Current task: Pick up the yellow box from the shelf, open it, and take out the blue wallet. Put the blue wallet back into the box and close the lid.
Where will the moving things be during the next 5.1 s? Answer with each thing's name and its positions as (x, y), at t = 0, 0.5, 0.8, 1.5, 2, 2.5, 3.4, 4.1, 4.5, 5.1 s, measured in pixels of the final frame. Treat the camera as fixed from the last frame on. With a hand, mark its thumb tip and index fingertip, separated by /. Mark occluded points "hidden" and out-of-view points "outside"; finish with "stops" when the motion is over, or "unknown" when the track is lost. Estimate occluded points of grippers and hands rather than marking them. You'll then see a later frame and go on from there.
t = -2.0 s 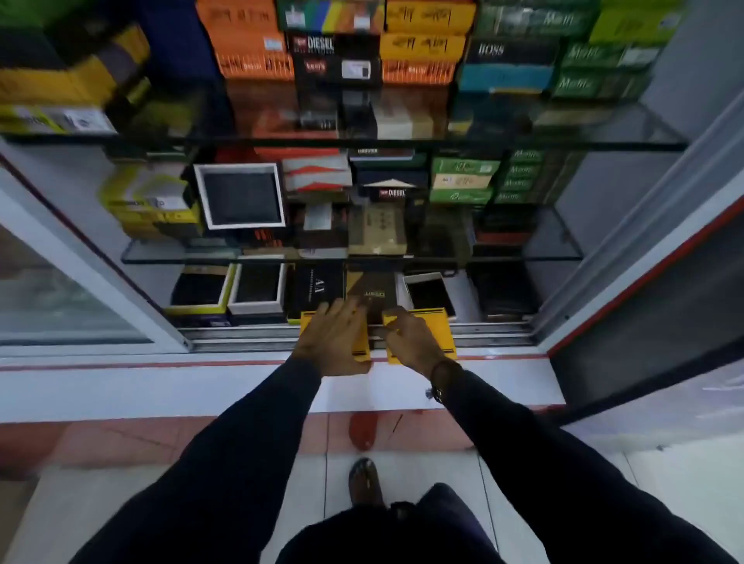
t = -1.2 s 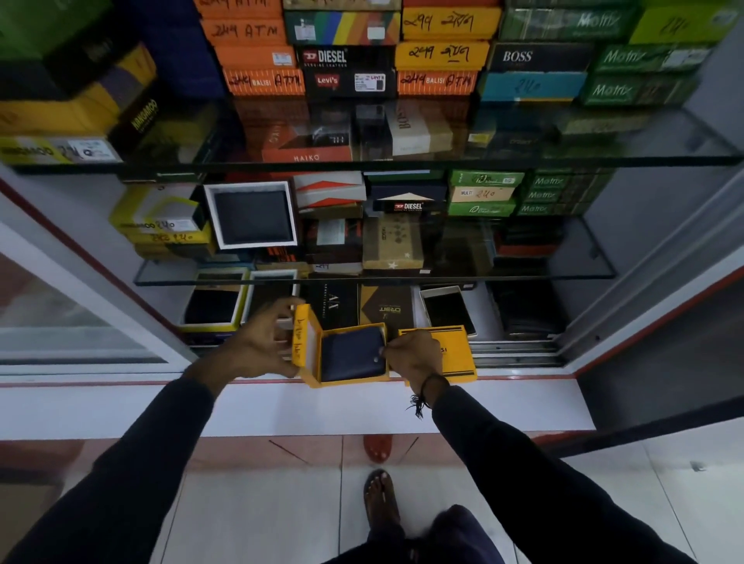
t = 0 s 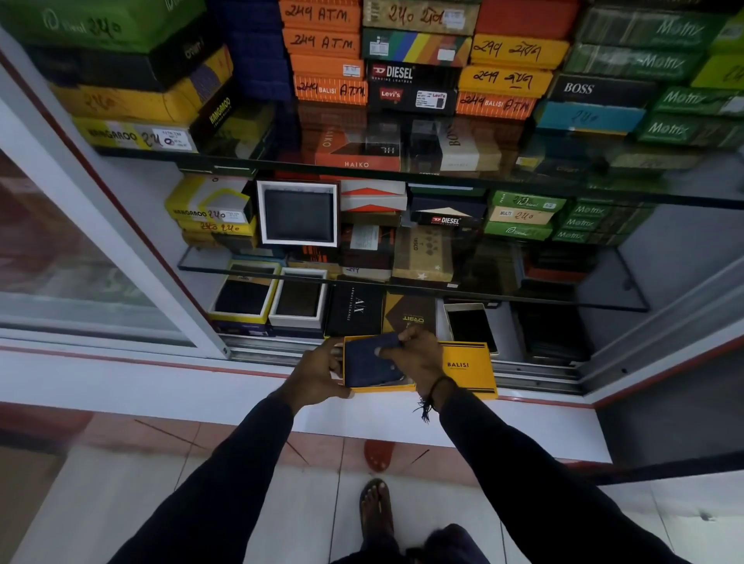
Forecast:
blue wallet: (373, 361) (398, 346) (403, 343) (371, 347) (350, 347) (405, 346) (379, 363) (380, 363) (395, 355) (378, 365)
yellow box tray: (377, 365) (387, 380) stops
left hand: (352, 400)/(349, 344) (369, 359)/(370, 331) (369, 337)/(383, 347) (357, 347)/(361, 348) (330, 348)/(345, 350) (374, 344)/(388, 338) (348, 397)/(359, 368) (357, 368)/(353, 345) (371, 378)/(378, 359) (355, 353)/(346, 358)
right hand: (374, 349)/(395, 342) (418, 337)/(416, 336) (418, 352)/(402, 348) (385, 348)/(387, 345) (367, 333)/(365, 331) (417, 342)/(410, 337) (400, 356)/(406, 356) (396, 359)/(409, 349) (431, 361)/(430, 350) (402, 360)/(407, 353)

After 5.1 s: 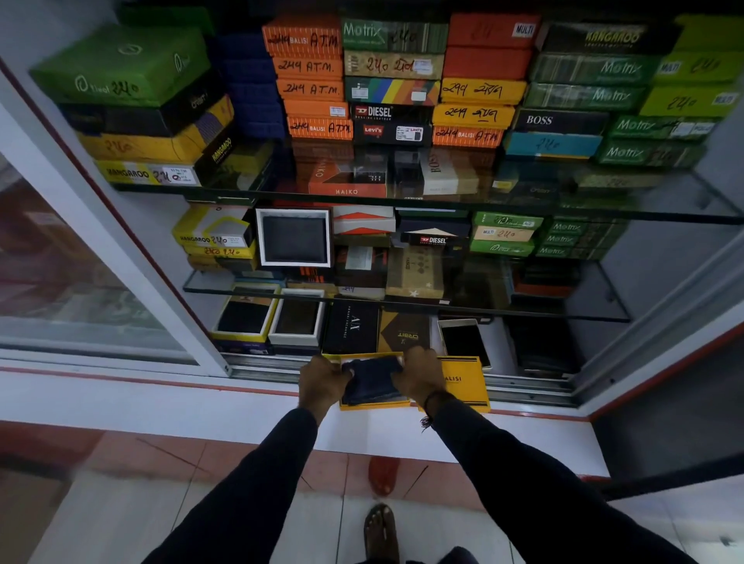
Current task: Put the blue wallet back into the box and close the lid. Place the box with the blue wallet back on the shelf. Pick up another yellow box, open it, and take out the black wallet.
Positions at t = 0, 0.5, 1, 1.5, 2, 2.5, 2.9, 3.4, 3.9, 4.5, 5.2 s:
blue wallet: (373, 380) (371, 381) (372, 383) (362, 350) (405, 251) (404, 244) (402, 255) (402, 255) (402, 255) (404, 254) (393, 240)
yellow box tray: (374, 384) (374, 384) (374, 384) (363, 351) (407, 250) (404, 244) (403, 257) (403, 257) (403, 257) (405, 256) (394, 240)
left hand: (350, 368)/(342, 373) (350, 369)/(348, 377) (366, 388)/(356, 375) (336, 367)/(329, 339) (376, 254)/(372, 238) (372, 243)/(368, 238) (430, 352)/(434, 343) (474, 417)/(470, 354) (474, 407)/(469, 352) (382, 255)/(368, 249) (375, 248)/(363, 237)
right hand: (396, 374)/(400, 368) (387, 372)/(398, 363) (390, 380)/(408, 348) (389, 337)/(402, 330) (431, 244)/(445, 240) (442, 238)/(446, 231) (502, 325)/(500, 331) (490, 390)/(490, 402) (491, 375)/(490, 388) (439, 265)/(445, 265) (418, 259)/(426, 247)

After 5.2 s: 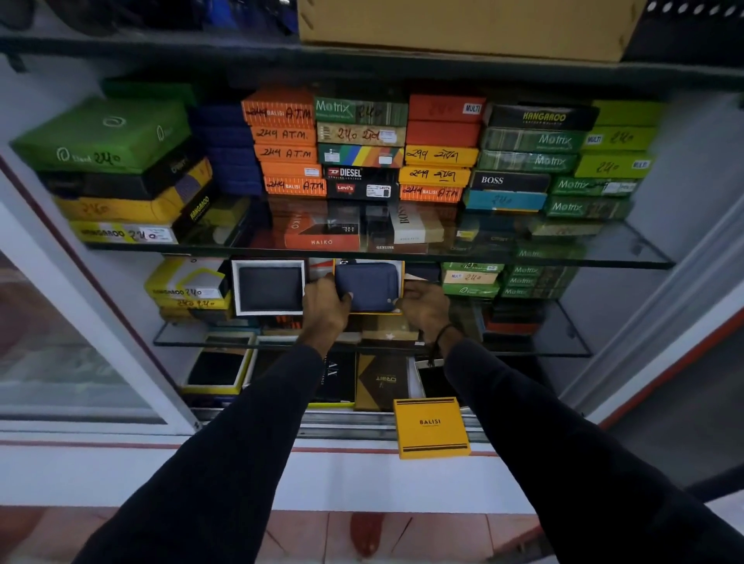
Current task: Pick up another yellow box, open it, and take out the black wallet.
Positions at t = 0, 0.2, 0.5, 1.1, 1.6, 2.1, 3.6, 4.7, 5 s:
blue wallet: (367, 286) (366, 288) (366, 291) (369, 288) (369, 291) (371, 301) (372, 286) stops
yellow box tray: (369, 286) (368, 288) (368, 291) (370, 288) (370, 291) (372, 304) (373, 286) stops
yellow box lid: (430, 426) (430, 426) (430, 426) (430, 426) (430, 426) (430, 426) (430, 426) (427, 423) (432, 402)
left hand: (350, 295)/(338, 285) (350, 298)/(338, 285) (356, 311)/(337, 296) (353, 305)/(341, 297) (353, 308)/(337, 296) (410, 375)/(405, 368) (359, 301)/(341, 280) (465, 462)/(456, 394) (444, 440)/(436, 373)
right hand: (391, 304)/(399, 292) (394, 303)/(402, 293) (410, 311)/(413, 307) (404, 311)/(403, 300) (408, 319)/(411, 307) (459, 359)/(457, 362) (392, 304)/(405, 291) (467, 428)/(460, 438) (454, 427)/(464, 438)

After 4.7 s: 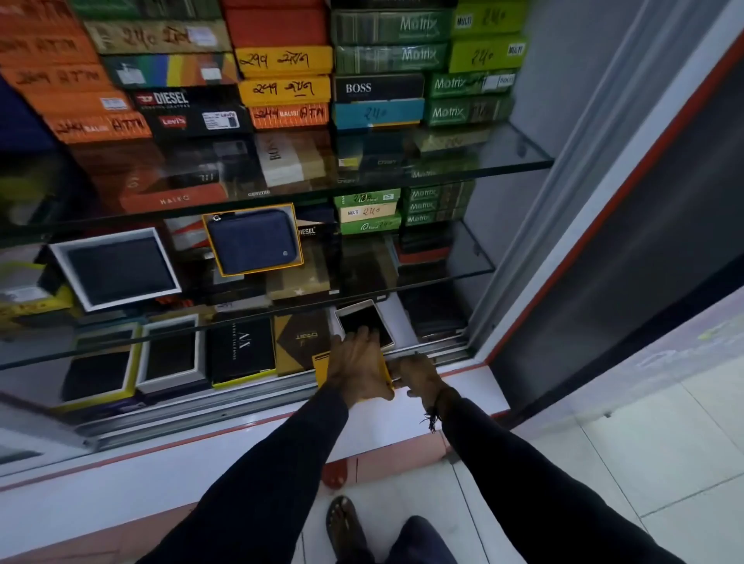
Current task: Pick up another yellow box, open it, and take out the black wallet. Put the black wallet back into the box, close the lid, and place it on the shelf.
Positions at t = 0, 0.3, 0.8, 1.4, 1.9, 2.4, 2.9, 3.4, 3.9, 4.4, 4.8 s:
yellow box lid: (351, 371) (349, 351) (273, 388) hidden hidden hidden hidden hidden hidden hidden hidden
yellow box tray: hidden (351, 385) (307, 394) (288, 403) (276, 426) stops
black wallet: hidden (369, 365) (369, 365) (306, 386) (314, 356) (315, 354) (264, 367) (271, 364) (268, 366) (274, 361) (278, 364)
left hand: (392, 398)/(376, 335) (364, 387)/(348, 320) (271, 435)/(254, 366) (289, 430)/(283, 379) (285, 388)/(281, 349) (272, 363)/(290, 360) (240, 388)/(243, 381) (237, 382)/(253, 373) (230, 378)/(252, 372) (236, 380)/(246, 377) (238, 379)/(253, 371)
right hand: (390, 366)/(386, 376) (377, 368)/(388, 376) (350, 374)/(357, 373) (309, 377)/(327, 370) (336, 345)/(335, 343) (310, 371)/(298, 366) (313, 354)/(313, 355) (317, 359)/(306, 365) (311, 345)/(304, 347) (322, 350)/(321, 346) (314, 348)/(305, 356)

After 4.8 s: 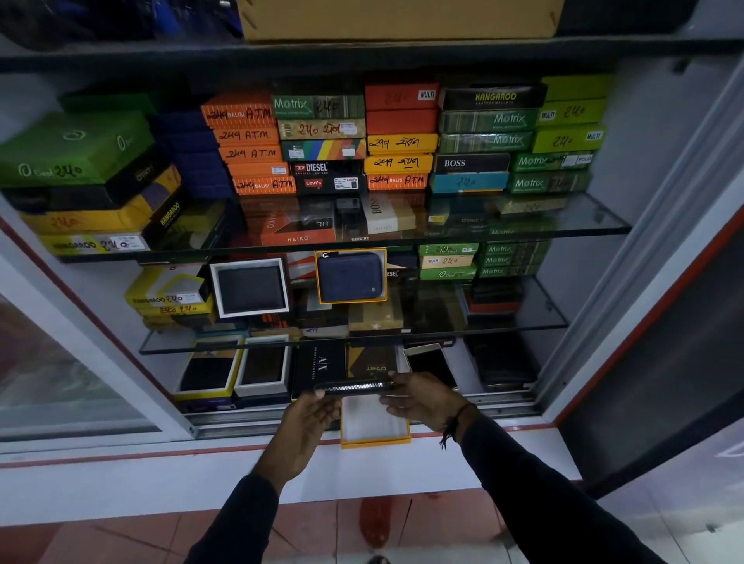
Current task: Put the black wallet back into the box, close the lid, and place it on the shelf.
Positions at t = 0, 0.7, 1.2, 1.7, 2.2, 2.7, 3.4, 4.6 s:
yellow box tray: (374, 420) (374, 420) (374, 420) (374, 420) (374, 420) (374, 420) (375, 411) (450, 253)
black wallet: (355, 386) (348, 388) (343, 390) (384, 401) (370, 388) (388, 395) (376, 415) (443, 271)
left hand: (321, 393)/(333, 389) (339, 390)/(347, 384) (312, 400)/(322, 394) (353, 407)/(366, 389) (343, 403)/(340, 368) (363, 421)/(366, 397) (355, 402)/(346, 398) (422, 271)/(411, 266)
right hand: (390, 375)/(380, 382) (340, 384)/(334, 383) (359, 379)/(362, 368) (392, 386)/(381, 379) (394, 387)/(391, 388) (411, 397)/(403, 379) (391, 416)/(402, 412) (464, 282)/(472, 268)

